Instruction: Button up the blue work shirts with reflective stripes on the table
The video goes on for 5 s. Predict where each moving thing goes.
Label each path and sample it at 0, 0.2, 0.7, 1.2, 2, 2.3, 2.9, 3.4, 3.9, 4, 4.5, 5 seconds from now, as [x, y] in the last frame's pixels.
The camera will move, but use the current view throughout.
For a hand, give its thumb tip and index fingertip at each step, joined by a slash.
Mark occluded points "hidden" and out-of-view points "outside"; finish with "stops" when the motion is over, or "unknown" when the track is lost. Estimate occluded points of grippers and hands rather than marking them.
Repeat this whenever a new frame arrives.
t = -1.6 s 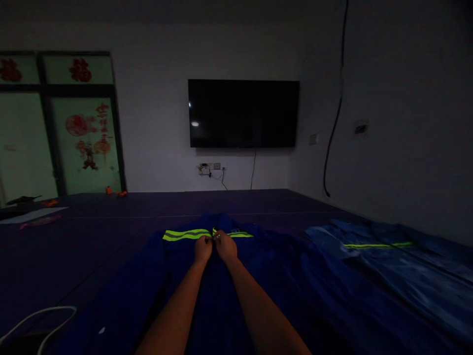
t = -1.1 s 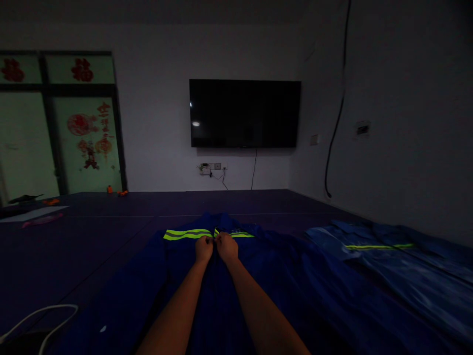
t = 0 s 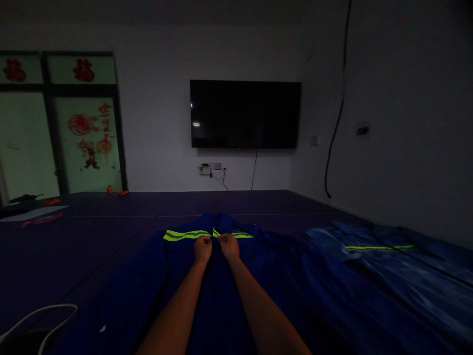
dark blue work shirt with reflective stripes: [216, 301] [215, 301] [216, 304] [217, 315] [216, 319] [216, 317] stops
left hand: [208, 241]/[212, 240] [207, 241]/[212, 237] [212, 243]/[216, 236] [209, 249]/[213, 242] [211, 274]/[215, 272] [209, 271]/[215, 272] [207, 265]/[213, 268] [208, 263]/[213, 263] [209, 261]/[214, 264] [211, 261]/[214, 263] [209, 265]/[213, 259] [209, 266]/[214, 264]
right hand: [221, 240]/[217, 240] [219, 242]/[216, 239] [215, 246]/[211, 245] [219, 258]/[213, 247] [216, 269]/[218, 272] [219, 261]/[217, 265] [219, 267]/[215, 264] [218, 263]/[214, 263] [218, 266]/[213, 266] stops

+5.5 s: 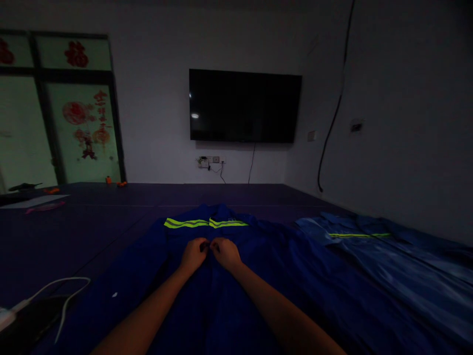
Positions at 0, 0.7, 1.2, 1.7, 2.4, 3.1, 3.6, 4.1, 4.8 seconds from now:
left hand: [206, 248]/[211, 245] [205, 249]/[210, 247] [206, 249]/[211, 237] [206, 251]/[210, 238] [206, 249]/[211, 239] [208, 251]/[211, 240] [203, 249]/[204, 247] [206, 285]/[210, 289] [205, 282]/[210, 285]
right hand: [214, 248]/[210, 248] [214, 251]/[211, 250] [213, 250]/[210, 249] [214, 250]/[210, 250] [212, 246]/[211, 248] [212, 245]/[211, 248] [218, 251]/[213, 245] [214, 283]/[215, 292] [216, 281]/[209, 285]

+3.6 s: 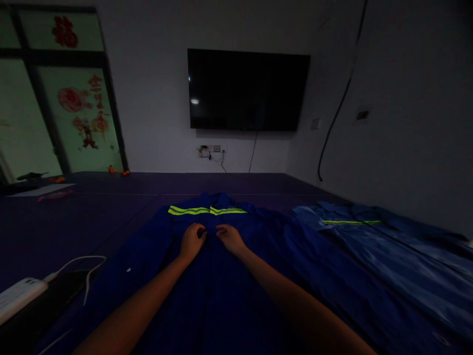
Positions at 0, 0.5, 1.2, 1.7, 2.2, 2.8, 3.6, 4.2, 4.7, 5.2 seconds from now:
left hand: [205, 234]/[206, 231] [208, 263]/[211, 266] [207, 260]/[211, 263] [207, 260]/[211, 263] [207, 261]/[212, 263] [207, 260]/[212, 260] [208, 260]/[209, 252] stops
right hand: [218, 235]/[214, 230] [215, 261]/[216, 269] [216, 259]/[210, 263] [215, 262]/[209, 262] [214, 262]/[211, 263] stops

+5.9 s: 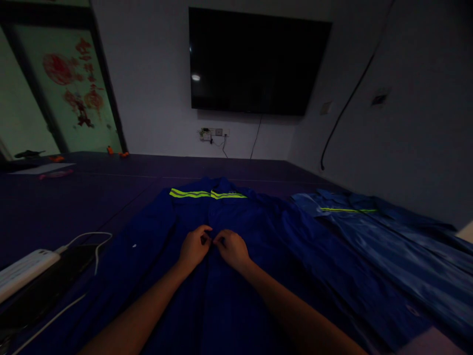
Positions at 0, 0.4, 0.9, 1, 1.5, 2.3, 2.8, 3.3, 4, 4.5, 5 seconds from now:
dark blue work shirt with reflective stripes: [213, 244] [213, 244] [213, 243] [214, 245] [211, 253] [213, 252] [212, 254] stops
left hand: [209, 241]/[213, 231] [209, 240]/[213, 231] [210, 246]/[215, 234] [210, 246]/[215, 234] [198, 282]/[199, 281] [204, 287]/[214, 287] [202, 286]/[213, 286] [203, 285]/[210, 288] [205, 286]/[207, 293] [206, 294]/[205, 293] [203, 291]/[206, 294]
right hand: [217, 243]/[214, 243] [217, 240]/[214, 241] [219, 241]/[214, 241] [218, 241]/[213, 241] [208, 278]/[220, 286] [219, 288]/[212, 285] [215, 288]/[212, 286] [220, 286]/[212, 286] [221, 284]/[213, 286] [217, 286]/[211, 288] [212, 291]/[211, 294]

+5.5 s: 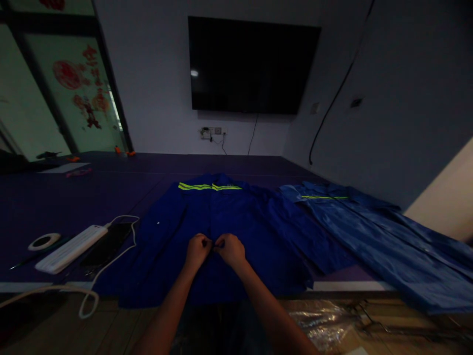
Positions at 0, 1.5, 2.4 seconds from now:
left hand: [209, 241]/[211, 246] [211, 282]/[215, 284] [212, 276]/[214, 278]
right hand: [216, 250]/[216, 246] [223, 275]/[229, 290] [221, 278]/[216, 283]

